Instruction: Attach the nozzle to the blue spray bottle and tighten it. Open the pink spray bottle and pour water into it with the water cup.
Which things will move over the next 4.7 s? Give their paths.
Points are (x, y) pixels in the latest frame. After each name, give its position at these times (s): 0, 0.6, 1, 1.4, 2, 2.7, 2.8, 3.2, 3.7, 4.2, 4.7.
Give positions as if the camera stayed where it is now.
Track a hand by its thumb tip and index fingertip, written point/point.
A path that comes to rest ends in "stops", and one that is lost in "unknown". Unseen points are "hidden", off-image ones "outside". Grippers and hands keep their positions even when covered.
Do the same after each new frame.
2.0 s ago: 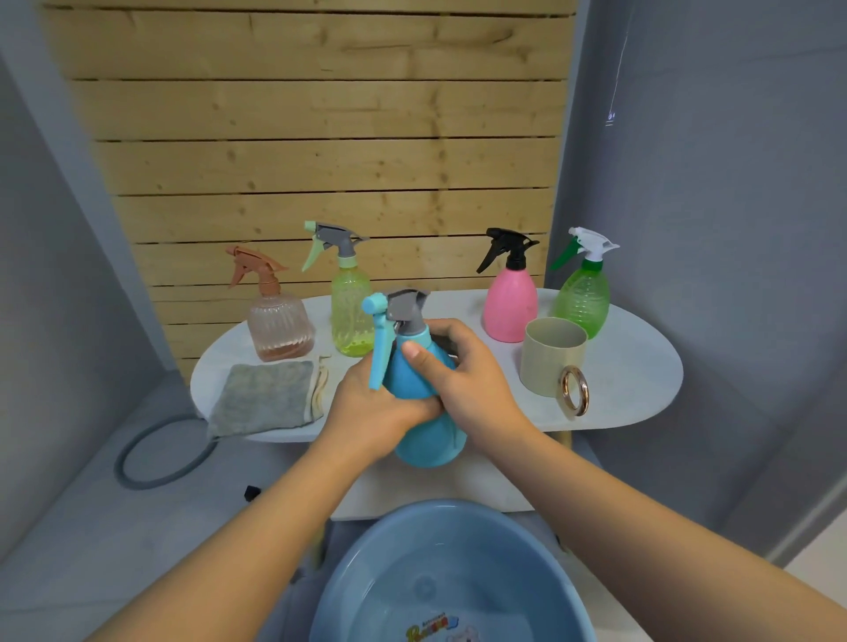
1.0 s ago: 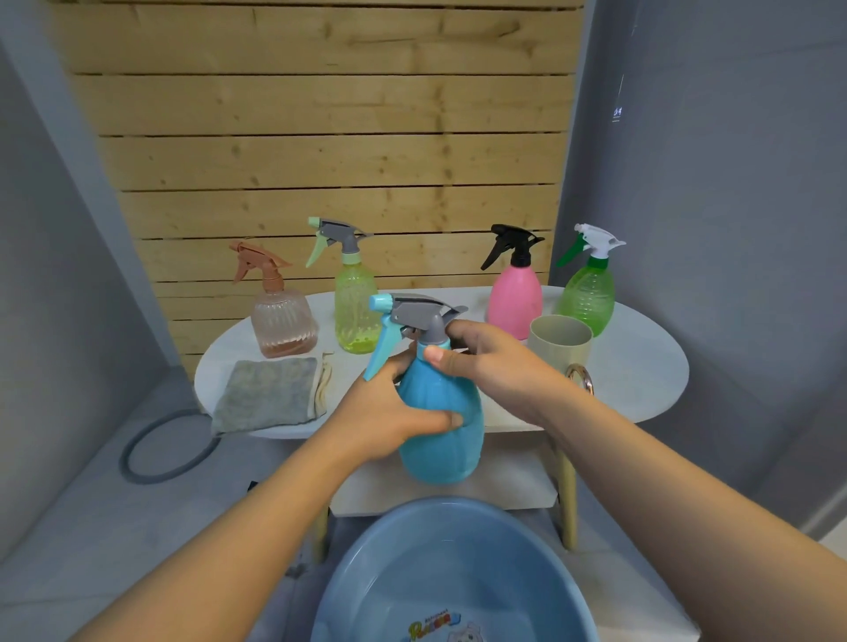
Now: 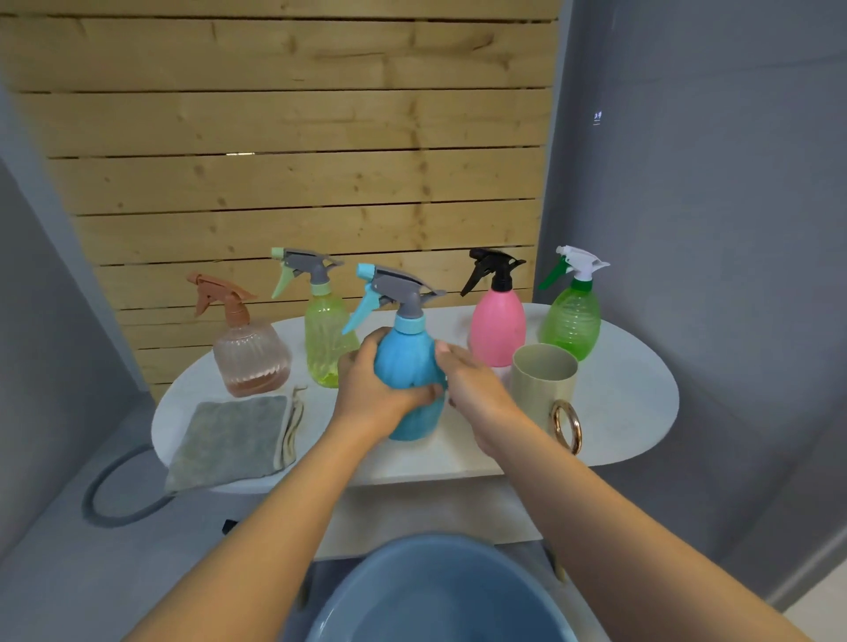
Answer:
blue spray bottle: (408, 377) (414, 342) stops
pink spray bottle: (498, 327) (498, 327) (498, 327) (498, 327) (492, 324) (477, 331) (464, 373) (453, 483) (466, 479) (488, 480) (487, 457)
black spray nozzle: (494, 265) (494, 265) (494, 265) (494, 265) (495, 266) (435, 232) (410, 271) (356, 437) (379, 429) (391, 433) (389, 436)
left hand: (438, 386)/(397, 329) (440, 346)/(412, 311) (434, 343)/(379, 315) (457, 317)/(445, 304) (478, 287)/(482, 287) (411, 262)/(431, 266) (388, 303)/(407, 304) (363, 412)/(362, 415) (364, 403)/(371, 408) (363, 401)/(381, 392) (385, 397)/(376, 432)
right hand: (439, 342)/(426, 334) (435, 329)/(434, 322) (438, 330)/(428, 329) (501, 310)/(490, 304) (515, 316)/(514, 291) (453, 350)/(506, 282) (447, 388)/(483, 312) (432, 516)/(442, 429) (451, 523)/(451, 427) (475, 516)/(462, 430) (477, 506)/(478, 407)

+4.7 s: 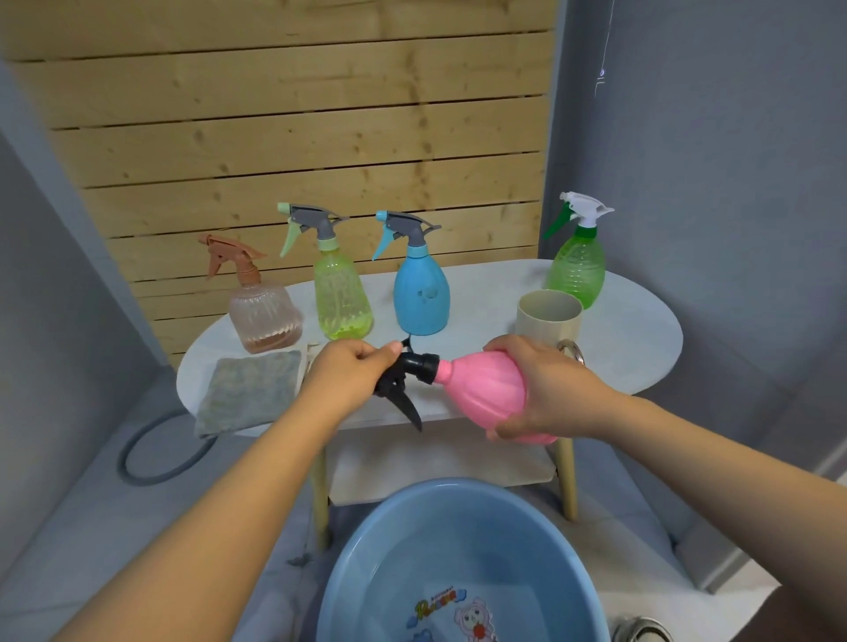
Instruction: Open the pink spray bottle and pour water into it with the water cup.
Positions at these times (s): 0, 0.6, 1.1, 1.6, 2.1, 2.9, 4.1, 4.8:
pink spray bottle: (495, 393) (531, 399) (504, 405) (489, 398) (469, 398) (436, 455) (417, 595) (410, 596)
black spray nozzle: (401, 372) (323, 370) (392, 376) stops
beige cup with ring handle: (548, 322) (548, 322) (548, 322) (548, 322) (548, 322) (512, 366) (474, 583) (474, 596)
left hand: (395, 337)/(388, 369) (307, 345)/(308, 364) (389, 382)/(380, 376) (479, 366)/(481, 357) (499, 382)/(463, 349) (462, 455)/(437, 404) (441, 599)/(410, 584) (435, 613)/(392, 568)
right hand: (486, 432)/(485, 344) (502, 405)/(525, 348) (476, 407)/(504, 361) (482, 402)/(480, 346) (565, 349)/(583, 325) (574, 358)/(566, 379) (479, 559)/(479, 556) (498, 579)/(509, 592)

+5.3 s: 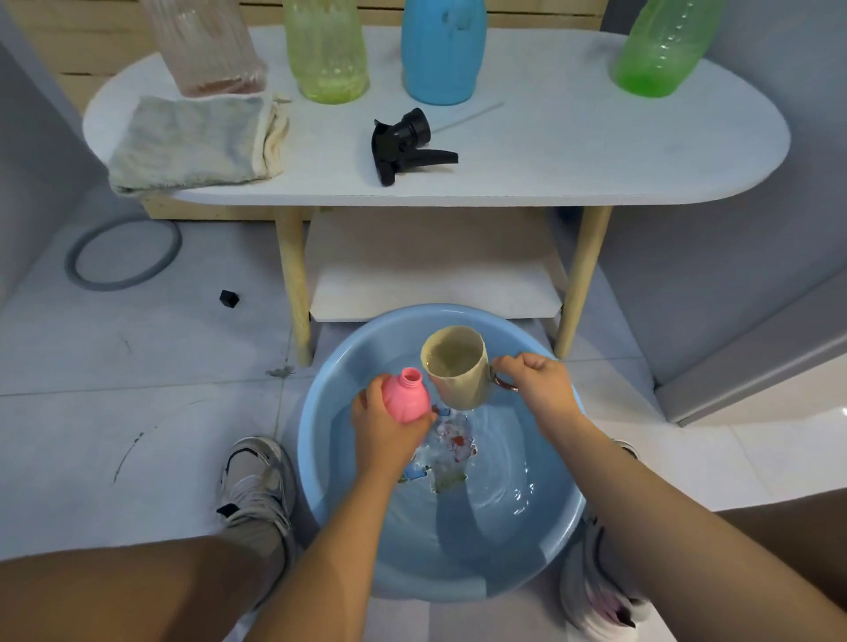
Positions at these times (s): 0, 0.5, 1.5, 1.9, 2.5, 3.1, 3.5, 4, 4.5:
beige cup with ring handle: (457, 365) (458, 353) (457, 341) (457, 338) (457, 333) (455, 331) (452, 327) (448, 325) (448, 321)
left hand: (435, 415)/(394, 374) (440, 409)/(394, 365) stops
right hand: (494, 365)/(509, 375) (488, 342)/(518, 362) (483, 334)/(509, 350) (480, 333)/(509, 350) (477, 334)/(506, 349) (473, 333)/(503, 346) (469, 328)/(499, 344) (463, 331)/(490, 347) (460, 329)/(485, 346)

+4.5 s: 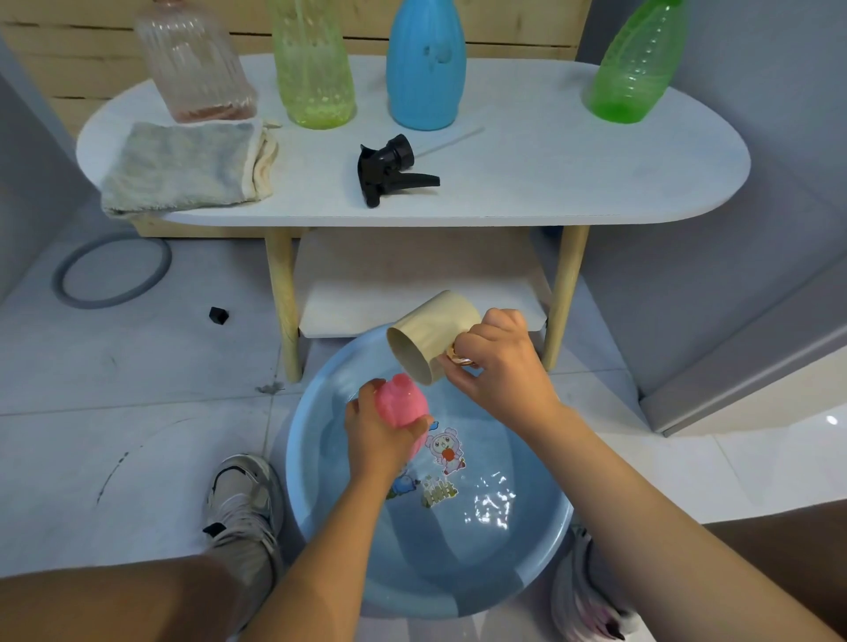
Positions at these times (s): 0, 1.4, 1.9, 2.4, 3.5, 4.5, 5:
pink spray bottle: (401, 404) (374, 412) (379, 409) (387, 408) (395, 404) stops
beige cup with ring handle: (431, 336) (457, 460) (460, 432) (453, 373) (433, 352) (434, 342) (431, 340)
left hand: (430, 417)/(381, 381) (402, 419)/(358, 386) (406, 416)/(362, 382) (417, 417)/(371, 381) (424, 409)/(384, 377) stops
right hand: (444, 344)/(468, 360) (483, 440)/(485, 453) (492, 419)/(509, 432) (481, 364)/(512, 388) (448, 350)/(486, 362) (445, 346)/(485, 352) (441, 345)/(477, 357)

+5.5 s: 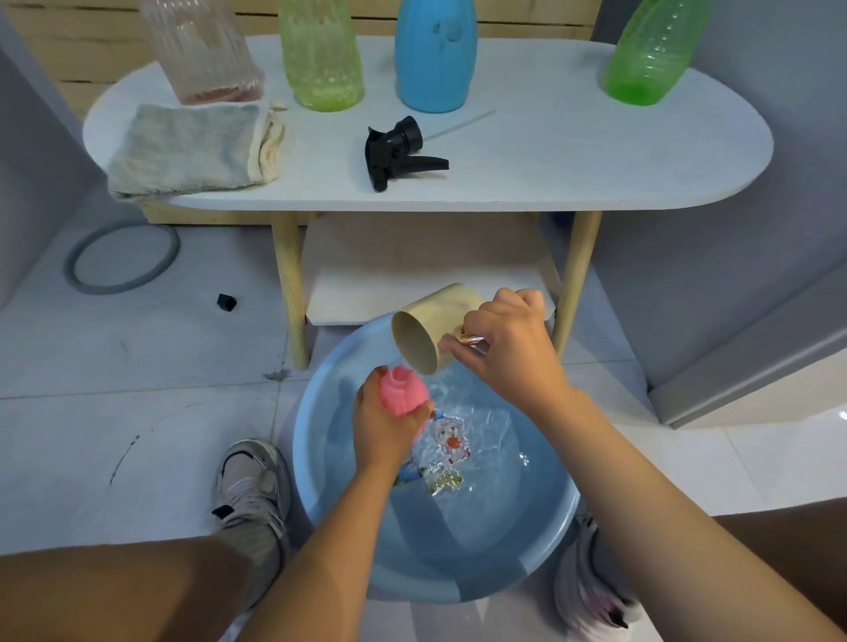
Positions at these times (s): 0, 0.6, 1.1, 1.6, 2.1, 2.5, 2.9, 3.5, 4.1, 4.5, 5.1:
beige cup with ring handle: (433, 327) (427, 325) (421, 325) (436, 317) (485, 408) (467, 450) (461, 403) (434, 352) (432, 338) (431, 334) (429, 331)
left hand: (429, 402)/(392, 369) (431, 401)/(389, 368) (430, 401)/(392, 369) (429, 401)/(391, 370) (423, 406)/(378, 372) (415, 410)/(374, 376) (415, 408)/(374, 375) (427, 403)/(383, 372) stops
right hand: (445, 333)/(477, 345) (434, 334)/(465, 346) (432, 337)/(458, 353) (452, 328)/(479, 346) (506, 425)/(504, 427) (477, 428)/(495, 443) (488, 393)/(522, 404) (457, 346)/(491, 365) (451, 338)/(478, 356) (450, 335)/(476, 354) (447, 334)/(472, 351)

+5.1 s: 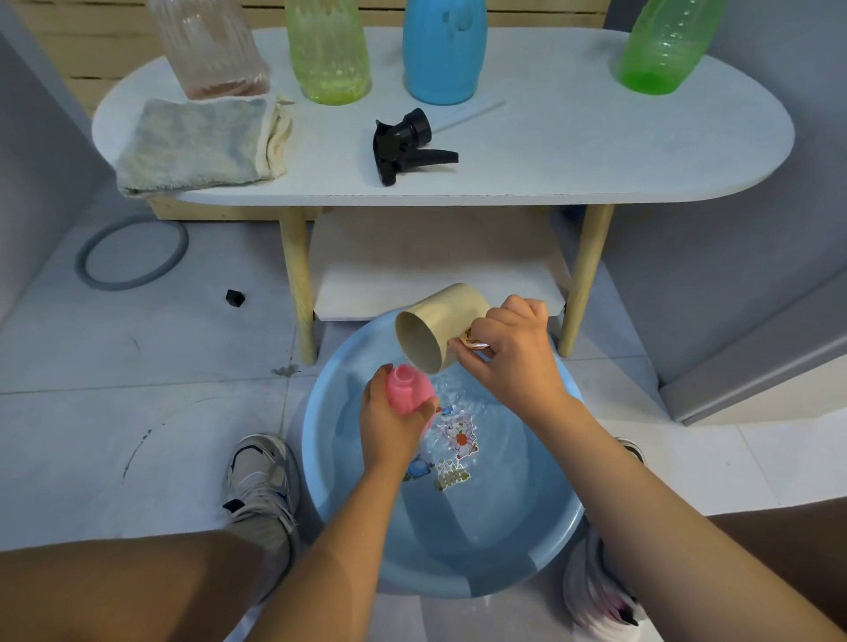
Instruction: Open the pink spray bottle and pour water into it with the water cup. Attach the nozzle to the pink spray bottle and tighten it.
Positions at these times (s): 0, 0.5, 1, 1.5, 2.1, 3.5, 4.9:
pink spray bottle: (409, 392) (411, 392) (413, 391) (413, 390) (413, 390) (398, 257) (449, 157)
beige cup with ring handle: (438, 327) (436, 326) (435, 323) (433, 321) (429, 320) (562, 182) outside
left hand: (435, 399)/(395, 368) (435, 399)/(396, 368) (438, 397)/(397, 365) (438, 395)/(395, 363) (439, 391)/(398, 366) (456, 252)/(401, 141) (501, 133)/(454, 33)
right hand: (456, 330)/(481, 348) (453, 332)/(480, 351) (451, 330)/(475, 349) (455, 328)/(472, 351) (458, 326)/(468, 353) (639, 149)/(651, 165) (471, 242)/(468, 96)

